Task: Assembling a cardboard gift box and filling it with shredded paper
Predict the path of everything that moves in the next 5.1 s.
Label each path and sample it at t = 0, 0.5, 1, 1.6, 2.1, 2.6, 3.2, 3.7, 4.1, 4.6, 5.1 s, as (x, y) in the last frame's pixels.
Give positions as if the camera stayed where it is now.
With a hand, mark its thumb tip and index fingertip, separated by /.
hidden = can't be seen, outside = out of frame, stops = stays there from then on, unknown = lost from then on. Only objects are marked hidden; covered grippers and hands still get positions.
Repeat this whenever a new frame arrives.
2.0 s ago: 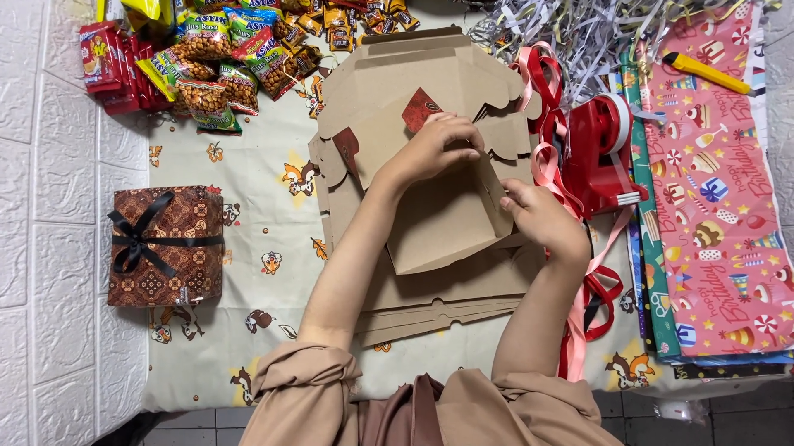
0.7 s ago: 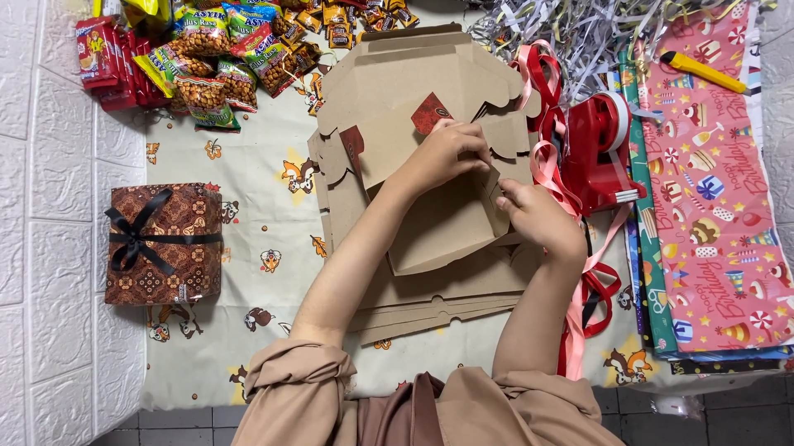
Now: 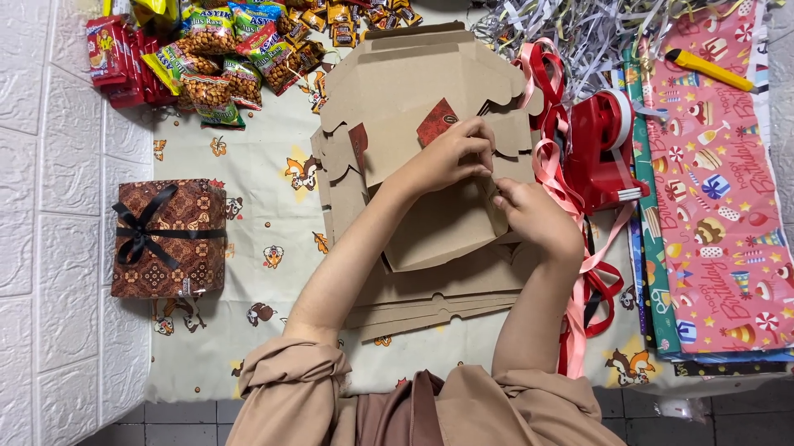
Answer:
brown cardboard gift box: (437, 206) (436, 208) (429, 199) (433, 189) (432, 188) (431, 189) (429, 183) (425, 185) (427, 183) (425, 179) (425, 177)
left hand: (494, 173)/(488, 169) (487, 184)/(487, 176) (341, 178)/(366, 176) (376, 202)/(370, 178) (368, 193)/(363, 167) (365, 187)/(367, 163) (361, 186)/(362, 160) (361, 192)/(363, 160) (383, 206)/(361, 156) (378, 196)/(360, 153) (377, 194)/(363, 154)
right hand: (498, 202)/(493, 199) (485, 207)/(487, 196) (491, 192)/(487, 178) (504, 156)/(492, 144) (503, 162)/(491, 156) (502, 163)/(489, 157) (503, 163)/(489, 156) (502, 162)/(488, 154) (506, 163)/(491, 156) (507, 158)/(489, 149) (505, 156)/(488, 149)

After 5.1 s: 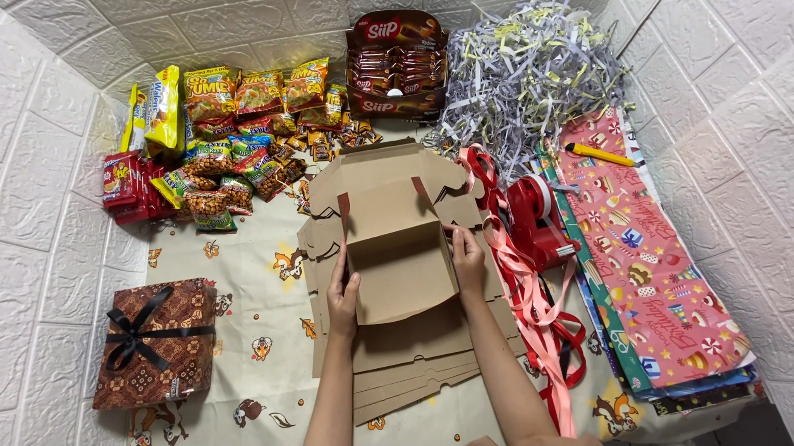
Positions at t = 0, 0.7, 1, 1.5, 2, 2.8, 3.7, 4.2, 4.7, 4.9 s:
handful of lilac and yellow shredded paper: hidden hidden hidden (515, 112) (508, 125) (494, 137) (375, 259) (346, 283) (374, 287) (386, 278)
left hand: (357, 273)/(343, 242) (355, 273)/(338, 241) (330, 285)/(327, 269) (340, 287)/(345, 275) (427, 198)/(427, 161) (479, 145)/(490, 118) (367, 253)/(362, 252) (285, 308)/(285, 314) (367, 313)/(388, 246) (396, 299)/(402, 256)
right hand: (460, 233)/(446, 228) (470, 230)/(462, 216) (523, 138)/(528, 117) (518, 128)/(518, 98) (525, 133)/(508, 112) (504, 179)/(534, 108) (466, 226)/(490, 159) (448, 215)/(445, 205) (385, 287)/(374, 284) (388, 279)/(377, 264)

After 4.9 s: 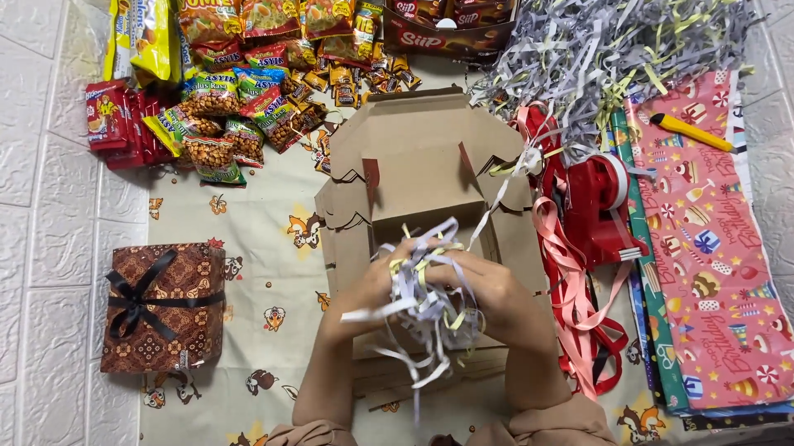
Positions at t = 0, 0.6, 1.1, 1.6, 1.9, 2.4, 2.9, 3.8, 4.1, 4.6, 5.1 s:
handful of lilac and yellow shredded paper: (424, 295) (381, 262) (442, 273) (439, 248) (422, 263) (422, 257) (431, 261) (436, 248) (435, 249) (443, 253) (443, 253)
left hand: (433, 318)/(445, 265) (426, 269)/(422, 225) (414, 285)/(436, 245) (395, 252)/(410, 191) (396, 276)/(425, 223) (397, 257)/(401, 243) (404, 281)/(422, 239) (416, 261)/(425, 236) (422, 263)/(425, 238) (426, 277)/(434, 236) (429, 276)/(441, 241)
right hand: (429, 302)/(417, 283) (515, 199)/(505, 132) (512, 184)/(504, 172) (421, 335)/(398, 353) (452, 241)/(430, 237) (428, 269)/(411, 254) (445, 268)/(435, 247) (445, 301)/(439, 282) (434, 269)/(425, 256) (505, 194)/(503, 162) (503, 181)/(504, 175)

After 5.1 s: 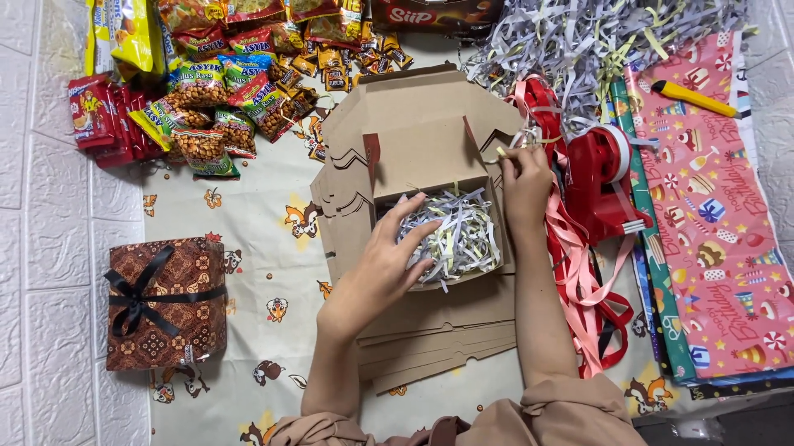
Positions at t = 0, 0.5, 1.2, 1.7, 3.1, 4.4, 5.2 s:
yellow paper strip: (516, 150) (497, 196) hidden hidden hidden hidden hidden
white paper strip: (521, 134) (521, 134) (521, 134) (508, 126) (430, 187) (390, 224) (383, 253)
left hand: (431, 259)/(442, 223) (444, 260)/(439, 197) (418, 259)/(425, 230) (425, 263)/(432, 217) (474, 280)/(455, 205) (386, 253)/(398, 216) (370, 247)/(387, 220)
right hand: (502, 160)/(503, 154) (502, 207)/(498, 204) (529, 170)/(524, 151) (522, 163)/(518, 143) (480, 278)/(452, 265) (451, 245)/(446, 242) (423, 250)/(417, 236)

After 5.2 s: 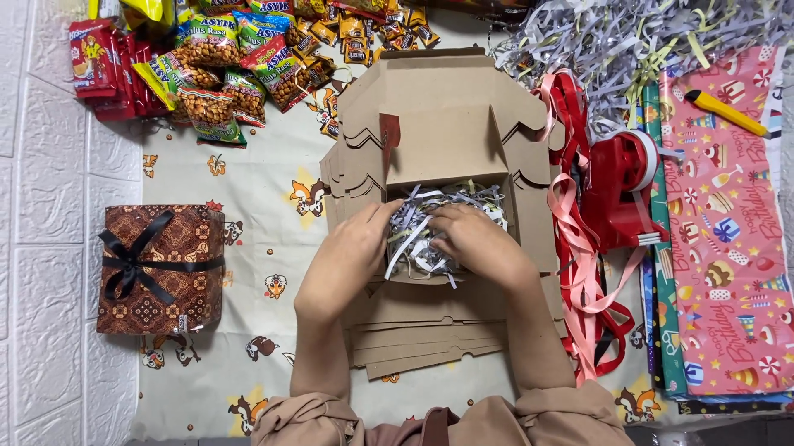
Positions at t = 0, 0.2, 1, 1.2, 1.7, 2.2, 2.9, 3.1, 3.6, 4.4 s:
left hand: (382, 233)/(402, 207) (394, 243)/(399, 224) (424, 237)/(433, 223) (417, 239)/(424, 222) (424, 258)/(451, 220) (421, 257)/(446, 218) (421, 255)/(430, 210) (416, 249)/(422, 207) (420, 255)/(422, 223) (428, 223)/(437, 209)
right hand: (434, 241)/(428, 226) (432, 256)/(421, 225) (489, 227)/(468, 227) (496, 226)/(483, 218) (472, 252)/(455, 208) (489, 243)/(461, 202) (462, 262)/(454, 207) (434, 257)/(431, 226) (444, 237)/(429, 216) (467, 246)/(449, 208)

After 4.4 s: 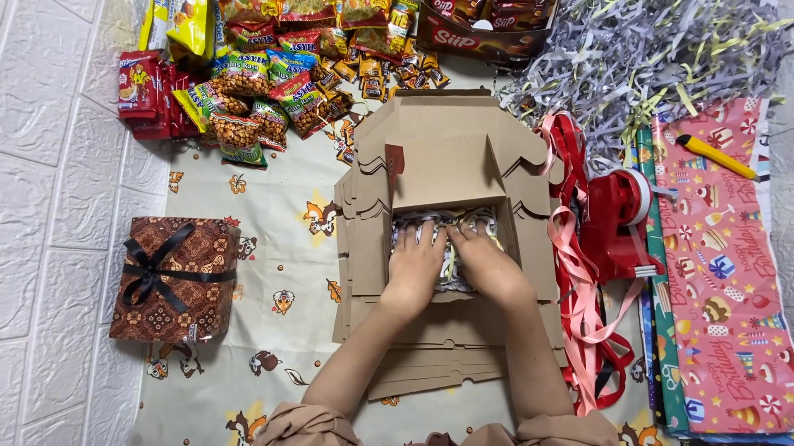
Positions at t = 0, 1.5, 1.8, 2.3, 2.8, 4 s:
brown cardboard gift box: (450, 222) (436, 257) (440, 259) (449, 255) (444, 251) (444, 251)
handful of lilac and yellow shredded paper: (447, 247) (441, 279) stops
left hand: (433, 245)/(441, 232) (383, 318)/(368, 276) (394, 330)/(382, 287) (415, 327)/(408, 296) (383, 316)/(398, 304) (281, 264)/(293, 244)
right hand: (470, 269)/(453, 232) (490, 309)/(503, 263) (495, 334)/(494, 300) (449, 347)/(445, 307) (482, 328)/(478, 301) (346, 220)/(324, 204)

